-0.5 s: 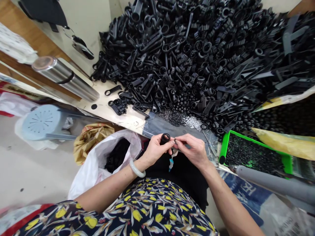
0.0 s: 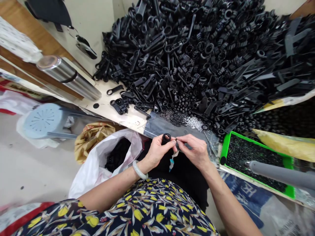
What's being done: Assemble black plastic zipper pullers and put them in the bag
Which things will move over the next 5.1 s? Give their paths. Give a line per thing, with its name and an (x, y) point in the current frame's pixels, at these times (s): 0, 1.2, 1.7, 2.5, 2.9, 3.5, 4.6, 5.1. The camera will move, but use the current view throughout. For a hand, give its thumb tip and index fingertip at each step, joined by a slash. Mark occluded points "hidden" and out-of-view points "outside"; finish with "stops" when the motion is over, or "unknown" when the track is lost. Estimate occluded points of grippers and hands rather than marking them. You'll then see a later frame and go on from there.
black plastic zipper puller: (167, 139) (172, 143) (172, 143) (173, 140) (172, 139) (172, 139) stops
left hand: (177, 141)/(176, 143) (179, 154)/(179, 146) (176, 152)/(176, 147) (175, 144)/(173, 148) (174, 144)/(173, 147) (173, 144)/(173, 147) (174, 145)/(174, 142) (174, 148)/(175, 141)
right hand: (180, 141)/(177, 142) (182, 140)/(180, 140) (178, 143)/(174, 142) (177, 144)/(175, 145) (177, 142)/(175, 145) (176, 142)/(175, 145) (179, 139)/(180, 133) (172, 143)/(178, 132)

